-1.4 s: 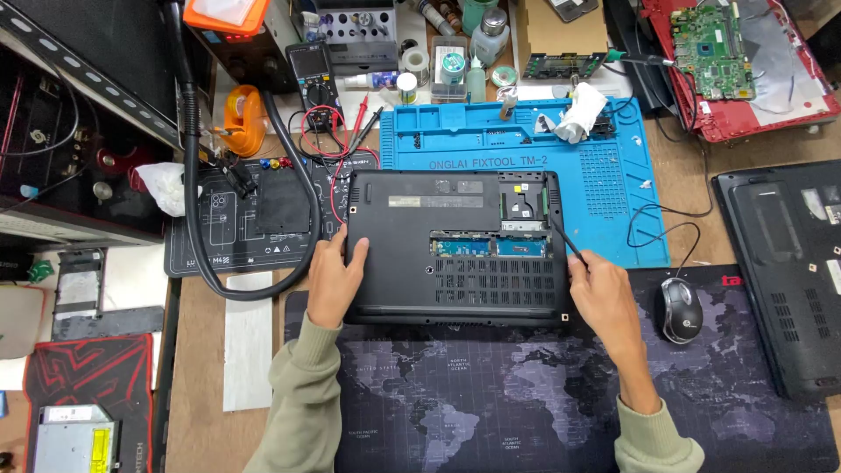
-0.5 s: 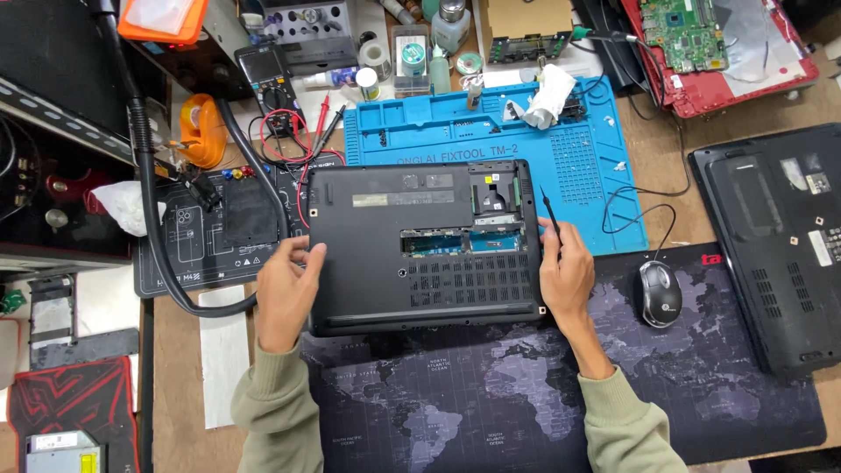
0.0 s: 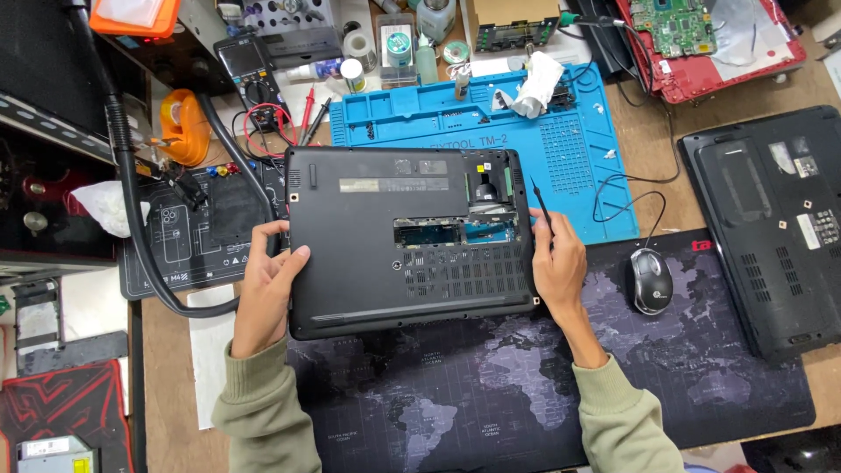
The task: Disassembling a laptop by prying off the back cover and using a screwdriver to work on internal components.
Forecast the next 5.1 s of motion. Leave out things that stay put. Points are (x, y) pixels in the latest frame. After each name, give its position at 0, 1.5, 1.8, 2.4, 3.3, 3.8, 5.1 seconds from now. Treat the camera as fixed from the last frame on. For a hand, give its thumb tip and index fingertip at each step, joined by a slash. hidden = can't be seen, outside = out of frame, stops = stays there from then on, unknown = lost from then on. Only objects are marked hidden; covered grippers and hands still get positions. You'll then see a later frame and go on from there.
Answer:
black laptop bottom cover: (409, 240) (432, 308) (435, 258) (436, 234) (450, 234) (442, 243) (442, 243)
thin black pry tool: (543, 210) (519, 173) (536, 173) (515, 285) (453, 319) (431, 278) (231, 13)
left hand: (305, 249)/(291, 227) (292, 237)/(308, 217) (274, 210)/(313, 202) (338, 220)/(338, 189) (416, 185)/(419, 156) (293, 158)/(311, 150) (272, 163)/(292, 155)
right hand: (541, 221)/(529, 212) (529, 214)/(513, 219) (509, 233)/(535, 226) (478, 323)/(509, 328) (422, 350)/(433, 348) (439, 309)/(422, 323) (239, 7)/(242, 7)

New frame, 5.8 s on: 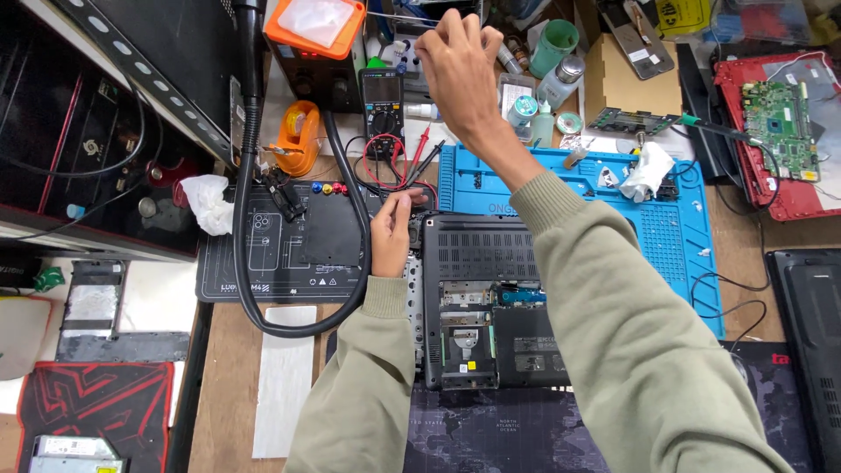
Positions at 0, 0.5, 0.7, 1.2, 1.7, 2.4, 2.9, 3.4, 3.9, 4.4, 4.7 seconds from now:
black laptop bottom cover: (506, 300) (506, 300) (506, 300) (506, 300) (524, 290) (516, 295) stops
black L-shaped access panel: (100, 322) (100, 322) (100, 322) (100, 322) (100, 322) (100, 322) (100, 322) (100, 322) (112, 313) (96, 347) (166, 391)
left hand: (406, 197)/(422, 191) (408, 197)/(425, 193) (408, 196)/(425, 192) (417, 206)/(430, 198) (444, 290)/(446, 267) (425, 264)/(430, 242) (299, 298)/(307, 285) (142, 325)/(119, 320) (125, 303)/(87, 299) (59, 316)/(51, 319) (105, 340)/(94, 307)
right hand: (420, 45)/(424, 49) (422, 62)/(423, 25) (429, 108)/(437, 63) (589, 271)/(599, 244) (629, 309)/(646, 288) (606, 337)/(633, 307) (337, 393)/(332, 391) (185, 380)/(170, 354) (175, 360)/(175, 331) (175, 349)/(145, 340) (155, 388)/(130, 378)

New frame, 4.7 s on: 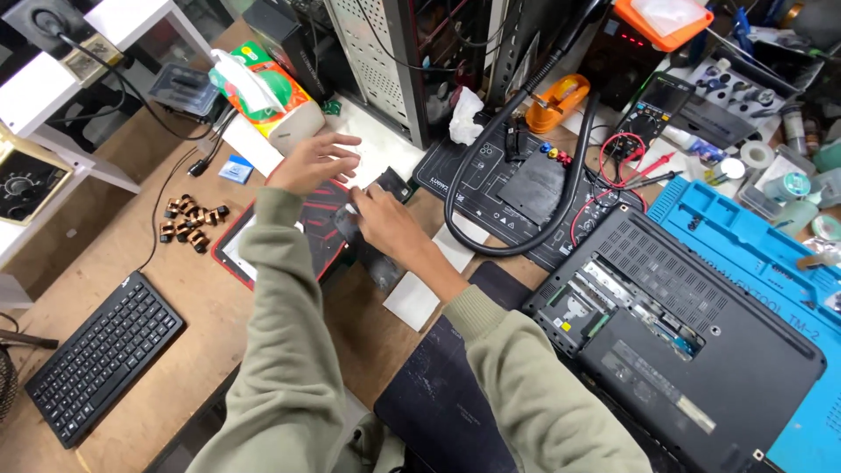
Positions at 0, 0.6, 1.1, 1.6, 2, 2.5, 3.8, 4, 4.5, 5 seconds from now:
black laptop bottom cover: (677, 335) (677, 335) (677, 335) (677, 335) (673, 347) (719, 352) (706, 365) (707, 365) (706, 365) (691, 363)
black L-shaped access panel: (368, 221) (371, 205) (543, 231) (656, 294) (722, 305) (790, 317) (702, 286) (695, 282) (675, 279) (663, 276)
left hand: (355, 165)/(358, 141) (360, 180)/(369, 173) (468, 210)/(483, 200) (589, 262)/(599, 265) (559, 293)/(556, 262) (599, 265)/(610, 235) (587, 242)/(600, 236) (607, 261)/(612, 239) stops
right hand: (362, 214)/(355, 198) (366, 255)/(363, 218) (591, 248)/(577, 219) (655, 329)/(696, 292) (735, 326)/(762, 318) (803, 351)/outside (707, 319)/(752, 292) (705, 312)/(754, 286) (701, 312)/(754, 287) (659, 301)/(705, 274)

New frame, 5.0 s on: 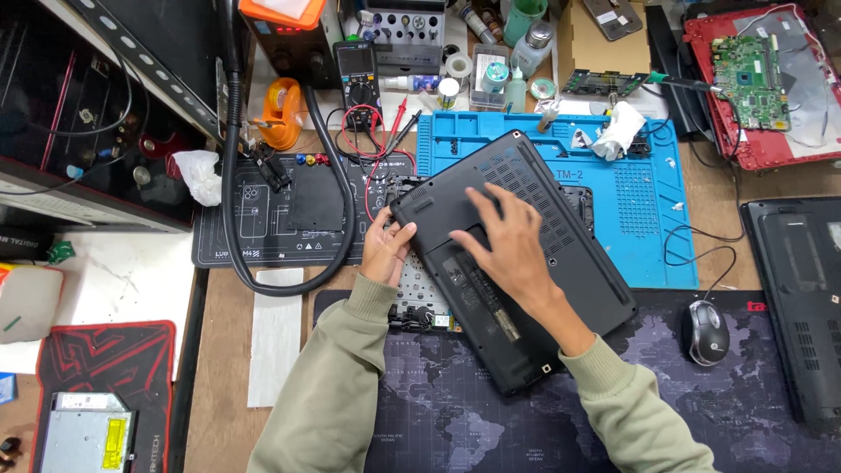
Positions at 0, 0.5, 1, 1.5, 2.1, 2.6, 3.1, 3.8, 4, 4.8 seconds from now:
black laptop bottom cover: (513, 260) (512, 263) (513, 261) (513, 260) (512, 263) (511, 261) (509, 257) (551, 263) (551, 261) (537, 257)
black L-shaped access panel: (447, 210) (437, 214) (436, 215) (445, 208) (442, 212) (442, 211) (442, 207) (477, 256) (476, 261) (471, 264)
left hand: (416, 224)/(404, 202) (416, 224)/(404, 202) (426, 231)/(405, 201) (426, 229)/(403, 201) (456, 236)/(398, 196) (455, 232)/(398, 194) (446, 230)/(392, 196) (426, 242)/(430, 222) (449, 252)/(448, 241) (448, 232)/(444, 219)
right hand: (454, 234)/(469, 190) (434, 240)/(438, 197) (441, 236)/(435, 198) (445, 230)/(478, 178) (464, 227)/(478, 182) (462, 227)/(474, 176) (483, 224)/(524, 176) (556, 184)/(593, 202) (541, 183)/(572, 194) (511, 193)/(540, 181)

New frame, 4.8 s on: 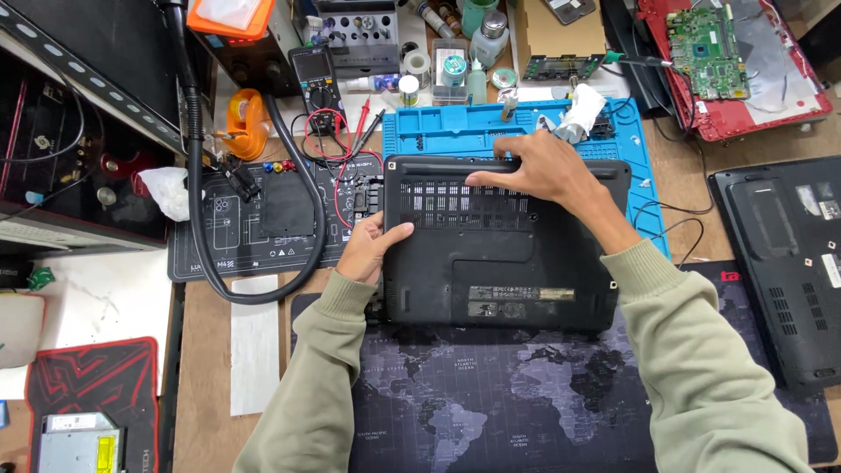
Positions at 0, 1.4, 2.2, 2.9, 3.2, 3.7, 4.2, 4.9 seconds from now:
black L-shaped access panel: (440, 256) (426, 265) (434, 254) (445, 264) (451, 263) (456, 262) (457, 262) (422, 269)
left hand: (416, 227)/(412, 214) (416, 227)/(414, 215) (400, 216)/(389, 203) (461, 247)/(455, 230) (463, 248)/(456, 230) (466, 248)/(457, 230) (466, 248)/(458, 229) (489, 252)/(489, 231)
right hand: (470, 183)/(500, 168) (421, 269)/(434, 230) (469, 259)/(474, 225) (474, 252)/(474, 228) (475, 251)/(473, 228) (476, 252)/(474, 229) (477, 254)/(476, 230) (483, 330)/(506, 257)

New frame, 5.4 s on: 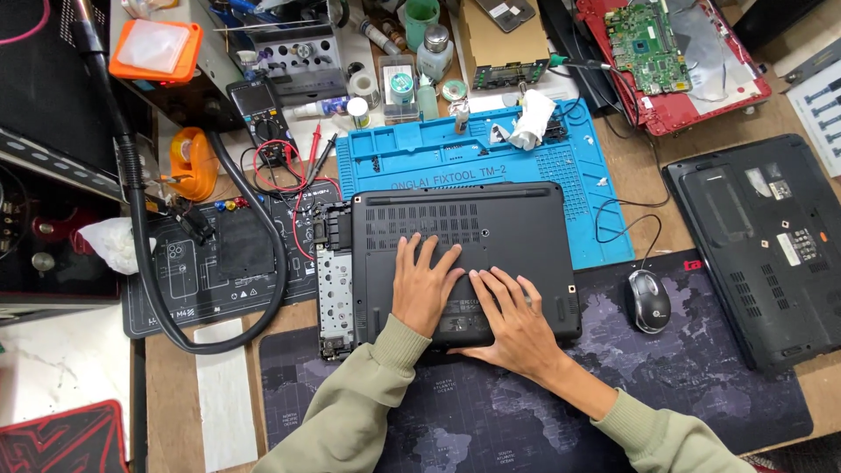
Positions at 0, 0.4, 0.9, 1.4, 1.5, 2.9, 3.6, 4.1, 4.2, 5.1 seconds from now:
black laptop bottom cover: (464, 267) (465, 266) (466, 265) (466, 269) (465, 270) (464, 266) (462, 268) (462, 271) (468, 266) (389, 274)
black L-shaped access panel: (385, 292) (386, 290) (385, 290) (393, 291) (392, 293) (393, 284) (395, 281) (402, 288) (404, 285) (398, 196)
left hand: (462, 268)/(456, 248) (462, 269)/(457, 248) (462, 270)/(458, 249) (489, 358)/(468, 261) (485, 366)/(469, 263) (476, 356)/(468, 263) (468, 336)/(453, 302) (369, 275)/(355, 252) (371, 277)/(350, 249) (300, 244)/(306, 234)
right hand: (451, 350)/(469, 275) (448, 359)/(469, 272) (449, 339)/(475, 261) (477, 283)/(474, 247) (478, 283)/(473, 249) (454, 291)/(467, 253) (484, 268)/(486, 260) (551, 262)/(572, 234) (568, 256)/(585, 226) (492, 337)/(486, 307)

